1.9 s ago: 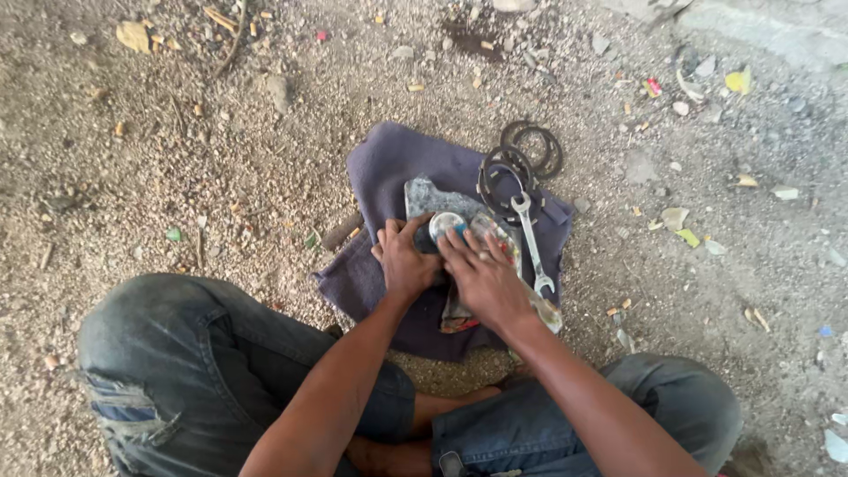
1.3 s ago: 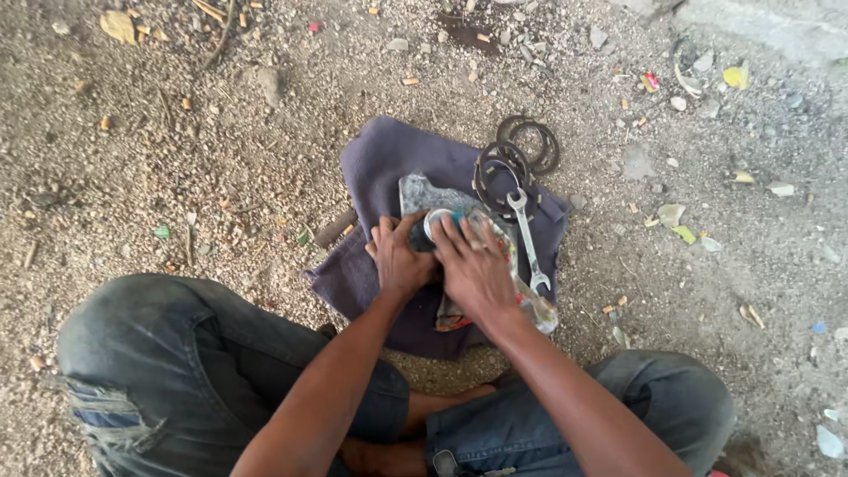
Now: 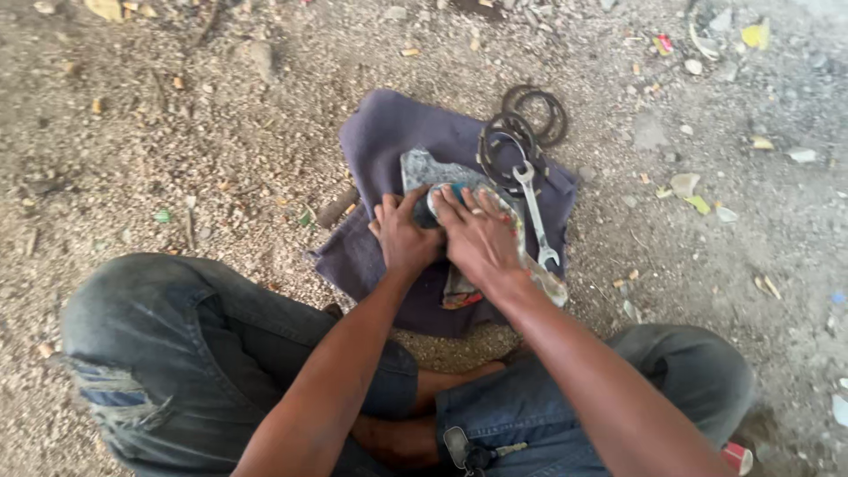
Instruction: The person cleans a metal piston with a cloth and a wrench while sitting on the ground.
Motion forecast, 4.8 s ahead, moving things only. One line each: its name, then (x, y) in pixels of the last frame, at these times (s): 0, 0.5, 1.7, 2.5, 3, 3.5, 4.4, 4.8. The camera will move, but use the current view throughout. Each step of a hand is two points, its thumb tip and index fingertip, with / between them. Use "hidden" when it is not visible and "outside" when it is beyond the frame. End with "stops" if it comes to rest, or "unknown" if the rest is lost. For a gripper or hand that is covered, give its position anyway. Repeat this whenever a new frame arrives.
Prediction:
small blue-backed brown sandpaper piece: (456, 191) (460, 197) (463, 196) (465, 182) (464, 192) (464, 200) (466, 174) (468, 178)
right hand: (457, 228)/(441, 198) (453, 231)/(443, 199) (451, 223)/(448, 194) (456, 220)/(450, 185) (452, 226)/(454, 195) (452, 227)/(448, 196) (448, 206)/(447, 175) (449, 211)/(448, 181)

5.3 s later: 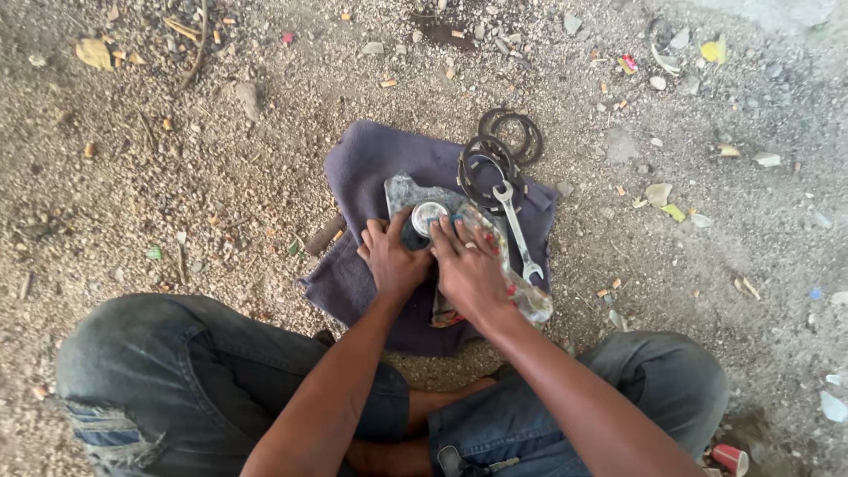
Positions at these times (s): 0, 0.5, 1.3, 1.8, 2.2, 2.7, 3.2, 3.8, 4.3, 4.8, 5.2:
metal piston: (425, 221) (427, 224) (404, 207) (406, 215) (401, 219) (400, 213) (406, 208) (408, 203) (402, 207) stops
small blue-backed brown sandpaper piece: (448, 221) (454, 210) (466, 191) hidden hidden hidden hidden hidden hidden hidden hidden
left hand: (431, 245)/(410, 209) (444, 244)/(412, 211) (390, 171)/(426, 198) (390, 187)/(411, 212) (388, 193)/(410, 212) (381, 193)/(401, 209) (384, 184)/(402, 205) (385, 174)/(407, 201) (381, 176)/(407, 209) (393, 183)/(414, 203) (394, 179)/(414, 190)
right hand: (439, 246)/(439, 219) (469, 235)/(459, 227) (472, 196)/(467, 186) (420, 226)/(424, 196) (418, 237)/(414, 207) (427, 227)/(418, 198) (431, 230)/(425, 203) (434, 206)/(427, 177) (428, 209)/(427, 203) (430, 220)/(428, 191) (429, 220)/(424, 189)

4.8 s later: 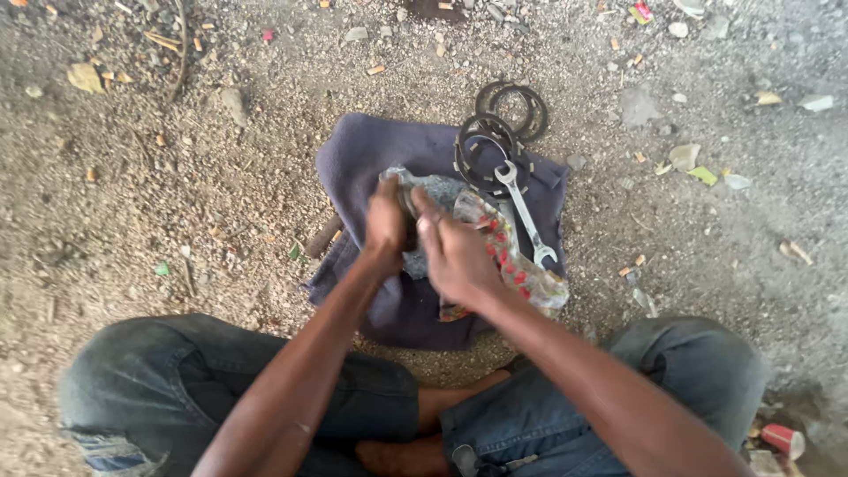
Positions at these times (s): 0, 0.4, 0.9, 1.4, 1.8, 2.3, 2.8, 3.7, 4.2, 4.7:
left hand: (389, 179)/(413, 196) (390, 174)/(414, 182) (388, 173)/(415, 185) (393, 182)/(424, 189) (394, 188)/(427, 193) (409, 183)/(432, 198) (394, 175)/(418, 178) (393, 172)/(413, 171) (389, 176)/(403, 170) (381, 176)/(391, 171)
right hand: (426, 216)/(423, 184) (420, 218)/(415, 184) (418, 222)/(414, 182) (417, 225)/(409, 187) (419, 208)/(408, 176) (428, 202)/(419, 172) (420, 213)/(418, 191) (431, 202)/(425, 179) (424, 214)/(436, 233) (431, 214)/(421, 199)

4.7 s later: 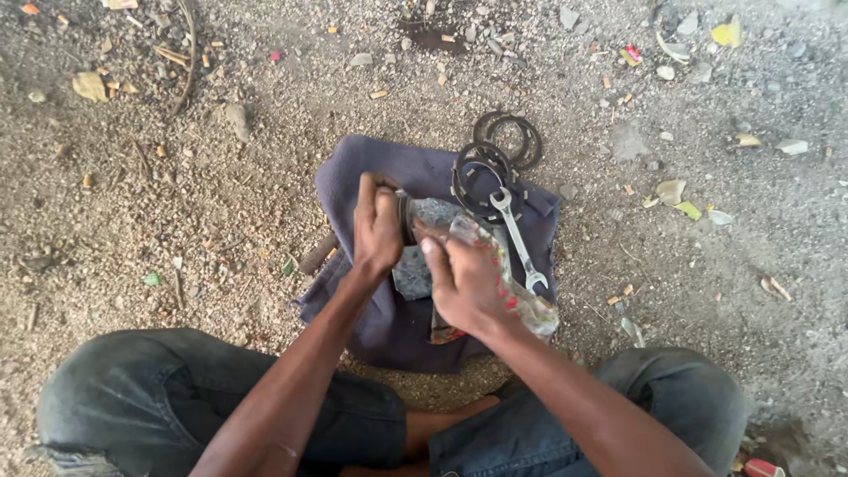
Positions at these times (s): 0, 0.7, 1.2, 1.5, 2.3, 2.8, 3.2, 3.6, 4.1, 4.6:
small blue-backed brown sandpaper piece: (425, 233) (429, 229) hidden hidden (434, 215) (438, 209) (429, 207) (418, 204) stops
left hand: (383, 190)/(393, 186) (385, 189)/(392, 189) (393, 191)/(408, 191) (393, 182)/(398, 186) (386, 174)/(396, 170) (393, 184)/(392, 168) (384, 180)/(391, 175) (385, 179)/(397, 175) (382, 180)/(396, 172) (388, 185)/(403, 182)

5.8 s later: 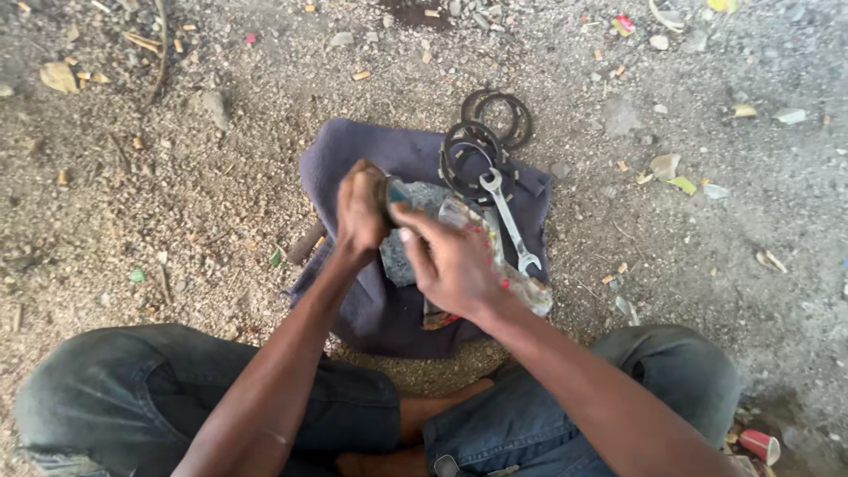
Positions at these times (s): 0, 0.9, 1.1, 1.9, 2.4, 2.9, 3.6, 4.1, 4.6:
metal piston: (388, 201) (395, 201) (398, 202) (379, 221) (366, 237) (437, 287) (403, 229) (408, 231) (417, 238)
small blue-backed brown sandpaper piece: (398, 196) (410, 195) (426, 202) (469, 220) (455, 265) (457, 191) (477, 196) (419, 223) hidden
red floral rag: (500, 270) (500, 270) (500, 270) (500, 270) (498, 316) (500, 316) (506, 267) stops
left hand: (369, 174)/(382, 186) (377, 174)/(386, 145) (381, 175)/(384, 151) (366, 184)/(423, 173) (356, 197)/(422, 196) (444, 239)/(466, 258) (390, 194)/(432, 218) (397, 201)/(416, 229) (400, 203)/(425, 231)
right hand: (414, 224)/(404, 205) (416, 230)/(411, 203) (416, 231)/(407, 206) (487, 208)/(483, 216) (466, 252)/(458, 247) (484, 175)/(483, 172) (501, 189)/(500, 198) (413, 253)/(420, 212) (418, 237)/(425, 204)

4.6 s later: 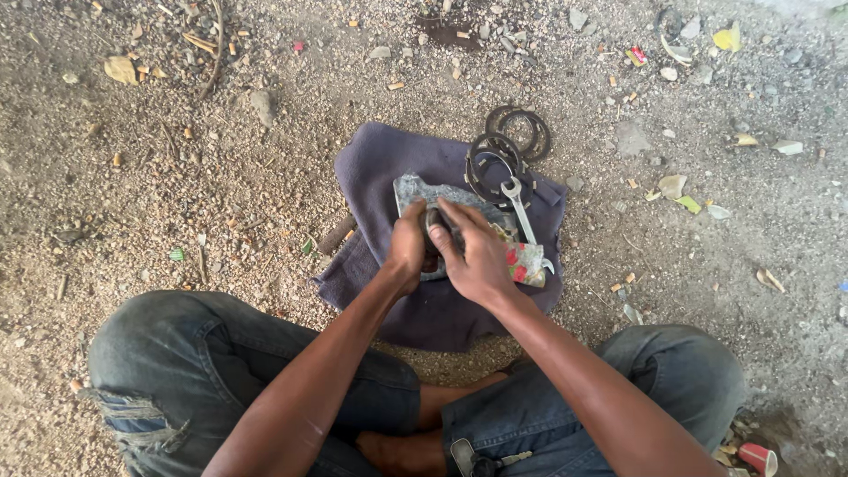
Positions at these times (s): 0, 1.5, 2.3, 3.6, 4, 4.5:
left hand: (418, 198)/(440, 226) (404, 205)/(430, 215) (418, 201)/(443, 205) (404, 195)/(427, 203) (412, 191)/(435, 201) (420, 196)/(450, 209)
right hand: (435, 230)/(442, 200) (434, 231)/(426, 206) (441, 215)/(431, 191) (433, 217)/(424, 192) (432, 228)/(432, 197) (443, 213)/(435, 187)

